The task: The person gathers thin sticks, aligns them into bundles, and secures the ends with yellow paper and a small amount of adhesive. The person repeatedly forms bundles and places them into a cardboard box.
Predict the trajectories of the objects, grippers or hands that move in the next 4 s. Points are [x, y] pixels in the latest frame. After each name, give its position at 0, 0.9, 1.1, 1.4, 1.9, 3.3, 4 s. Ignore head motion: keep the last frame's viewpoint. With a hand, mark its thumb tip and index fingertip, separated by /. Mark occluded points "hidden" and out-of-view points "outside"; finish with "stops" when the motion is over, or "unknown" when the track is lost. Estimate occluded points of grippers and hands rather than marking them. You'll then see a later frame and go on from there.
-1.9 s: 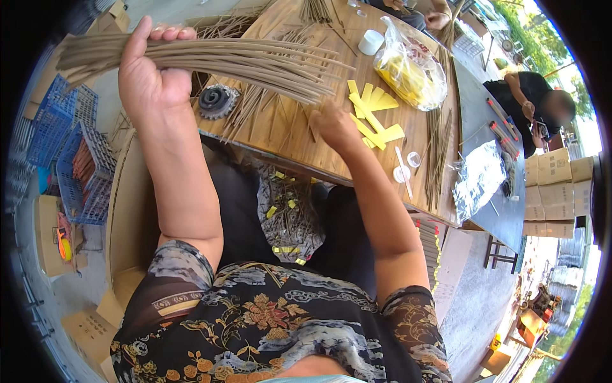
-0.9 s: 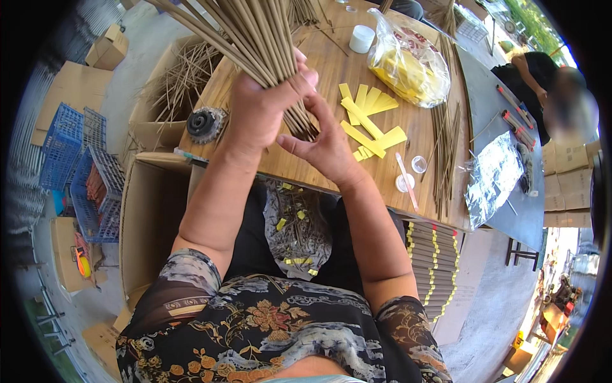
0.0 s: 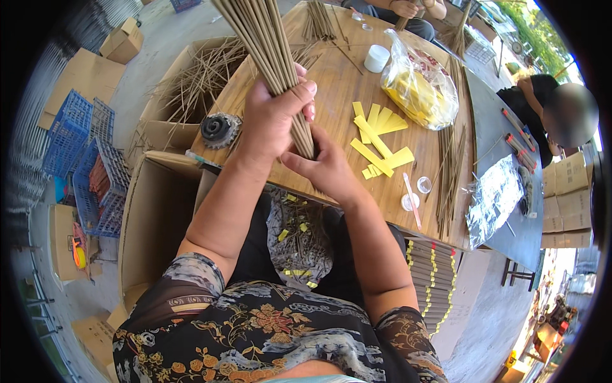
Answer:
bundle of thin brown sticks: [282, 81] [285, 122] [290, 121] [290, 124] [285, 133] [294, 126] [285, 120]
left hand: [310, 87]/[303, 75] [294, 90]/[293, 85] [266, 71]/[253, 63] [263, 75]/[263, 80] [209, 63]/[213, 65] [151, 19]/[152, 20] [298, 104]/[295, 90]
right hand: [288, 157]/[295, 134] [281, 176]/[288, 175] [286, 174]/[294, 169] [297, 174]/[304, 171] [299, 186]/[302, 177] [295, 178]/[302, 170] [290, 182]/[296, 177]

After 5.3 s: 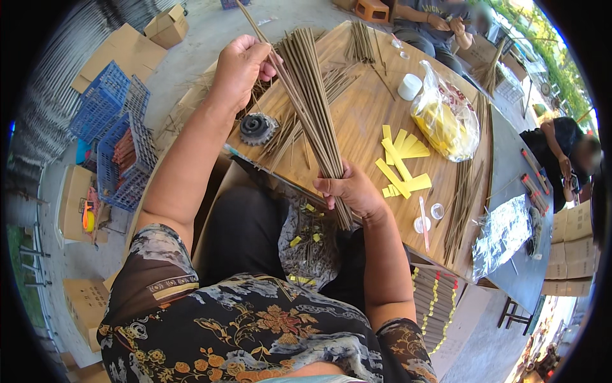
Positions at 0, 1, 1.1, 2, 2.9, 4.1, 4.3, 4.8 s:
bundle of thin brown sticks: [323, 131] [346, 125] stops
pair of thin brown sticks: [289, 84] [287, 137] [276, 135] [315, 159] [314, 167] hidden hidden hidden
left hand: [270, 44]/[270, 50] [289, 74]/[292, 76] [276, 67]/[280, 69] [317, 110]/[318, 111] [315, 112]/[315, 112] [315, 84]/[320, 86] [314, 84]/[318, 83] [304, 80]/[318, 72]
right hand: [317, 186]/[323, 176] [331, 169]/[334, 169] [333, 168]/[336, 168] [324, 166]/[325, 161] [325, 171]/[328, 162] [333, 170]/[330, 168] stops

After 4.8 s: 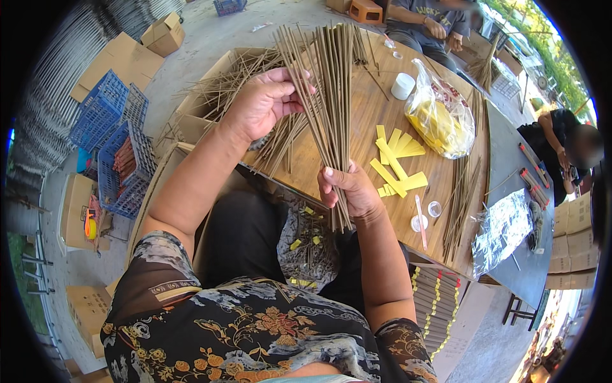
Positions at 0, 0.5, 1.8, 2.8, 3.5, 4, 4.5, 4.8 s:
bundle of thin brown sticks: [334, 128] [335, 128] [339, 127] [343, 109] [307, 127] [304, 155] [300, 152] [298, 154]
left hand: [294, 84]/[307, 76] [291, 79]/[295, 80] [264, 56]/[270, 61] [357, 120]/[348, 97] [326, 109]/[321, 116] [304, 106]/[308, 119] [300, 104]/[300, 115] [294, 99]/[295, 111]
right hand: [327, 170]/[327, 174] [327, 171]/[329, 177] [328, 171]/[333, 177] [316, 154]/[325, 135] [307, 179]/[313, 179] [300, 191]/[304, 196] [298, 189]/[304, 191] [298, 192]/[303, 199]

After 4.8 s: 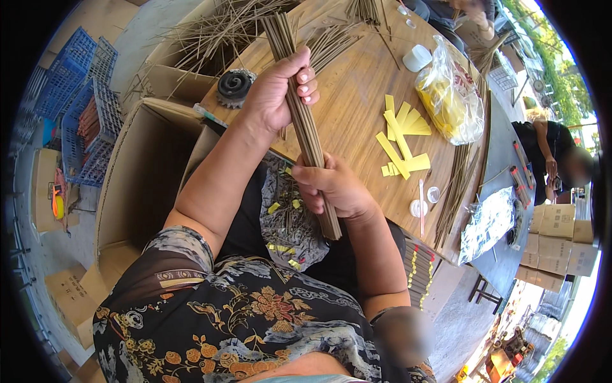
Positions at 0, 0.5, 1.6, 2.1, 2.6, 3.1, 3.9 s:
bundle of thin brown sticks: [303, 122] [305, 105] [332, 115] [336, 121] [347, 135] [317, 105] [306, 123]
left hand: [306, 51]/[304, 66] [320, 65]/[312, 75] [362, 118]/[346, 126] [366, 125]/[350, 134] [375, 142]/[361, 152] [342, 93]/[336, 102] [325, 74]/[318, 89]
right hand: [299, 168]/[303, 176] [299, 162]/[311, 165] [347, 77]/[356, 82] outside/[358, 10] unknown

